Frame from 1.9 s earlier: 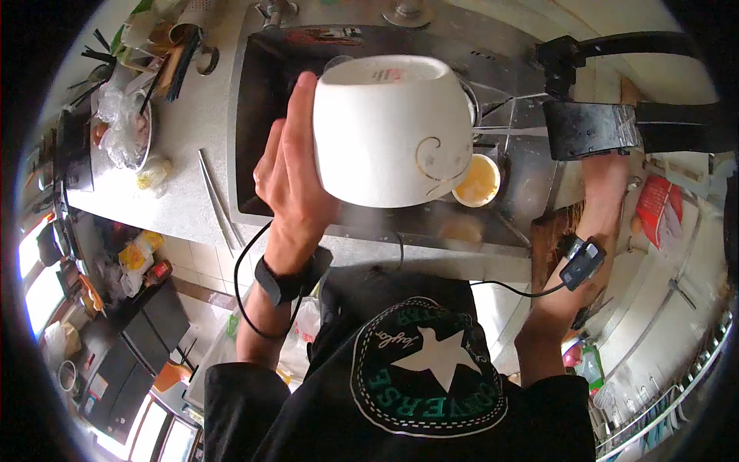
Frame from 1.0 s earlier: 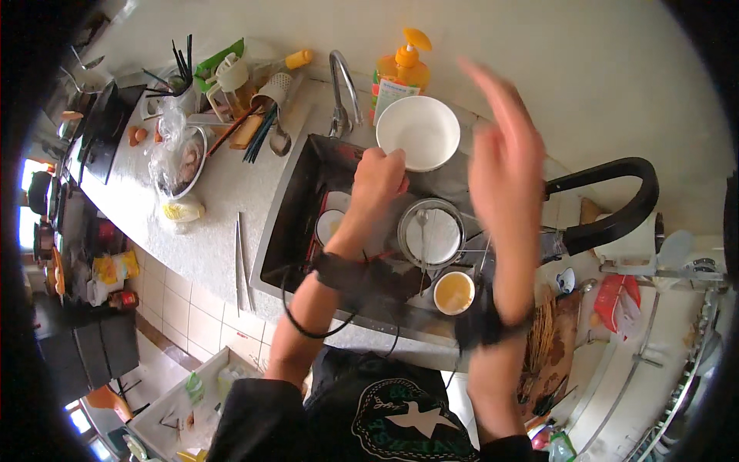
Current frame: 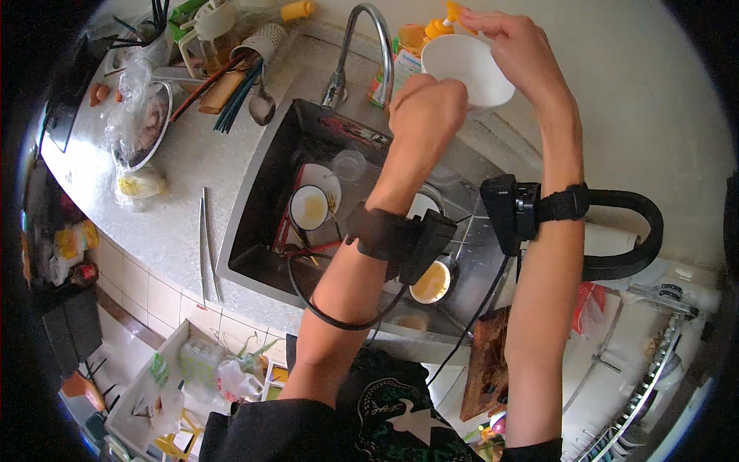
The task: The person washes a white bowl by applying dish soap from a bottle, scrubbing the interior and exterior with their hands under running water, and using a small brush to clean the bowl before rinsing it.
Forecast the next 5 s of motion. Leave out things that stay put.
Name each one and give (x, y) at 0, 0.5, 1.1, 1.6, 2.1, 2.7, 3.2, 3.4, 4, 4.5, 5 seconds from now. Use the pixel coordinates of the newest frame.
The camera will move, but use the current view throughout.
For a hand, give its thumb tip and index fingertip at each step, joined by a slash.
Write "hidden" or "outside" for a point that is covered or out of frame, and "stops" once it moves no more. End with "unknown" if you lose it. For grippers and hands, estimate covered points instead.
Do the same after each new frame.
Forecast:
white bowl with pink flower pattern: (466, 72) (464, 61) (469, 65) (470, 66) (469, 59) (476, 105) (463, 297) (457, 302) (460, 305) (468, 289) (479, 269)
left hand: (449, 91)/(440, 97) (449, 84)/(433, 87) (460, 96)/(443, 98) (462, 103)/(458, 100) (463, 96)/(449, 95) (451, 125)/(443, 145) (426, 302)/(397, 301) (415, 306)/(391, 303) (427, 316)/(412, 299) (432, 300)/(417, 293) (445, 284)/(444, 252)
right hand: (487, 30)/(466, 14) (487, 34)/(468, 25) (486, 29)/(467, 22) (490, 29)/(469, 15) (499, 26)/(468, 12) (509, 51)/(490, 18) (468, 258)/(482, 245) (489, 274)/(498, 268) (482, 306)/(488, 302) (485, 301)/(484, 294) (494, 287)/(488, 280)

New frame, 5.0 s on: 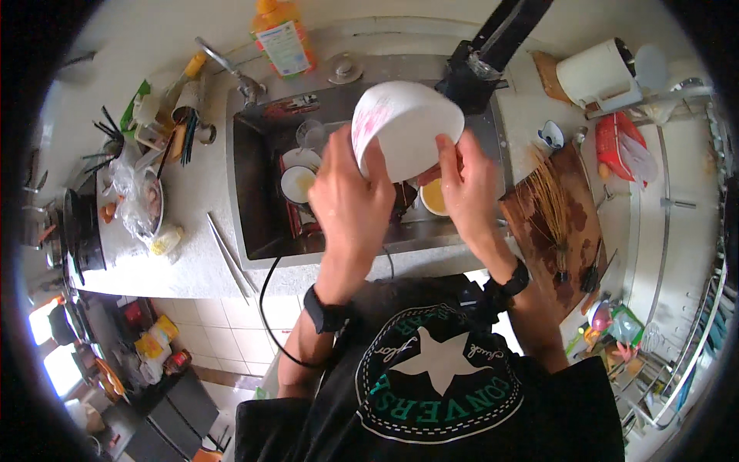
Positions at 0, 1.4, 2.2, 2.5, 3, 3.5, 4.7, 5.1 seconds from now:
white bowl with pink flower pattern: (406, 131) (403, 143) (418, 132) (414, 132) (425, 129) (438, 134) (398, 145) (418, 145)
left hand: (377, 161)/(354, 133) (372, 147)/(368, 146) (392, 140)/(385, 142) (388, 134)/(388, 146) (371, 130)/(367, 121) (385, 164)/(389, 135) (385, 163)/(391, 174) (414, 158)/(418, 168)
right hand: (440, 141)/(438, 140) (417, 163)/(409, 163) (446, 149)/(442, 154) (448, 140)/(447, 136) (455, 141)/(455, 135) (479, 146)/(483, 135) (504, 92)/(515, 77) (473, 119)/(485, 106)

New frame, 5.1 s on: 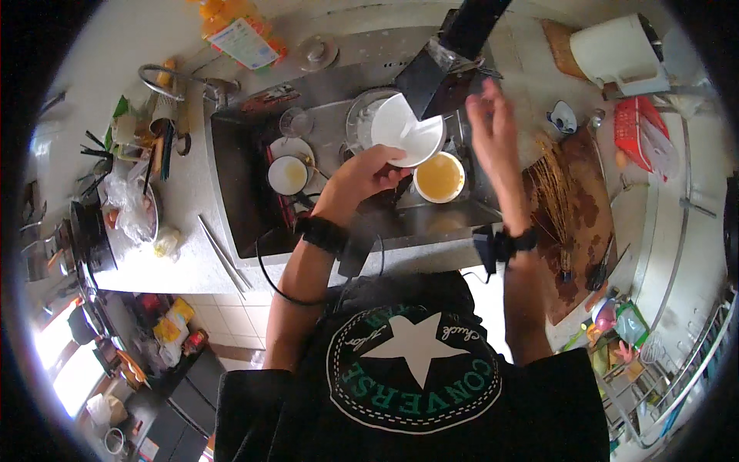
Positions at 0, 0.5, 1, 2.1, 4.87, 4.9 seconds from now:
white bowl with pink flower pattern: (405, 132) (383, 122) (401, 131) (395, 121) (396, 132) (398, 134)
left hand: (400, 147)/(406, 156) (354, 128)/(350, 109) (386, 133)/(388, 124) (372, 117)/(374, 105) (401, 161)/(407, 157) (400, 158)/(407, 155)
right hand: (465, 102)/(483, 85) (396, 134)/(394, 123) (408, 149)/(408, 137) (408, 127)/(405, 124) (512, 81)/(503, 80) (513, 82)/(504, 79)

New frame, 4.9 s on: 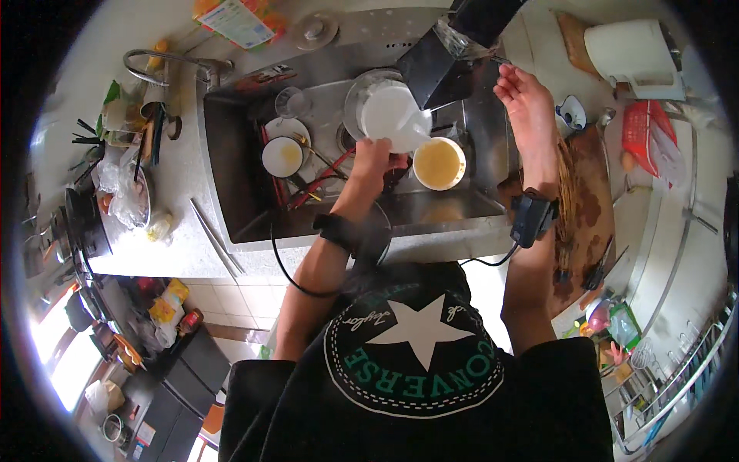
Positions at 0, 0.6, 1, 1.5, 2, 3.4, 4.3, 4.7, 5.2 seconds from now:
white bowl with pink flower pattern: (396, 118) (386, 121) (380, 108) (396, 111) (398, 112) (394, 108) (351, 132) (372, 190) (404, 184)
left hand: (397, 143)/(404, 140) (360, 139)/(350, 116) (359, 136)/(358, 131) (377, 100)/(374, 85) (378, 117)/(360, 100) (383, 131)/(396, 132) (319, 135)/(290, 106) (338, 185)/(312, 162) (360, 176)/(357, 155)
right hand: (521, 70)/(511, 67) (394, 123)/(393, 112) (404, 127)/(402, 117) (412, 133)/(410, 139) (416, 128)/(413, 120) (540, 65)/(538, 65) (447, 145)/(466, 101) (397, 184)/(408, 159) (426, 147)/(433, 129)

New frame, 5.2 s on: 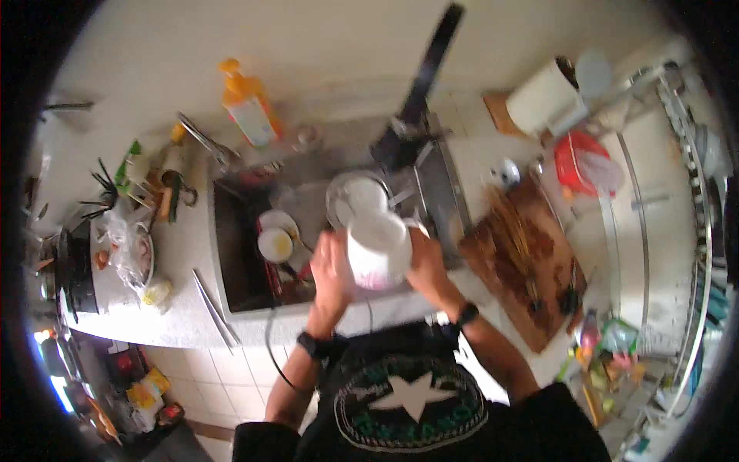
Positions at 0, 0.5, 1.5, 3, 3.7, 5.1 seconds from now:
white bowl with pink flower pattern: (379, 249) (404, 239) (472, 164) (384, 311) (706, 212) hidden
left hand: (345, 245)/(343, 225) (381, 238)/(381, 217) (419, 158)/(444, 134) (369, 328)/(375, 338) (693, 211)/(683, 226) (713, 218)/(704, 205)
right hand: (392, 222)/(395, 207) (419, 247)/(428, 230) (469, 218)/(480, 201) (410, 303)/(413, 298) (716, 240)/(713, 227) (614, 295)/(605, 289)

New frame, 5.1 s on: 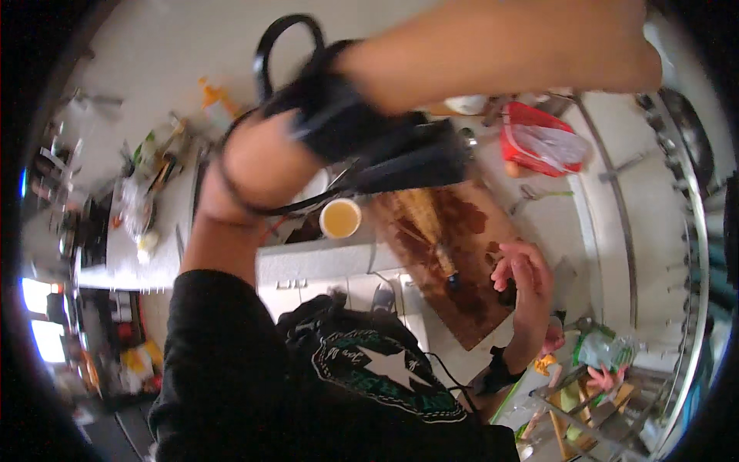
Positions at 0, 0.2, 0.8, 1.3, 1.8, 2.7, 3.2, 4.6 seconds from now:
small white bowl: (339, 218) (339, 218) (339, 218) (339, 218) (339, 221) (349, 227) (333, 221) (245, 182)
left hand: (625, 63)/(605, 58) (189, 120)/(209, 127) (172, 244)/(179, 250) (214, 225)/(218, 228) (249, 230)/(252, 230) (250, 227)/(255, 229) (283, 220)/(286, 224) (245, 192)/(228, 175)
right hand: (518, 256)/(505, 248) (445, 224)/(432, 222) (320, 214)/(320, 214) (357, 171)/(358, 161) (336, 239)/(335, 190) (345, 246)/(330, 203) (333, 237)/(313, 192) (351, 161)/(359, 135)

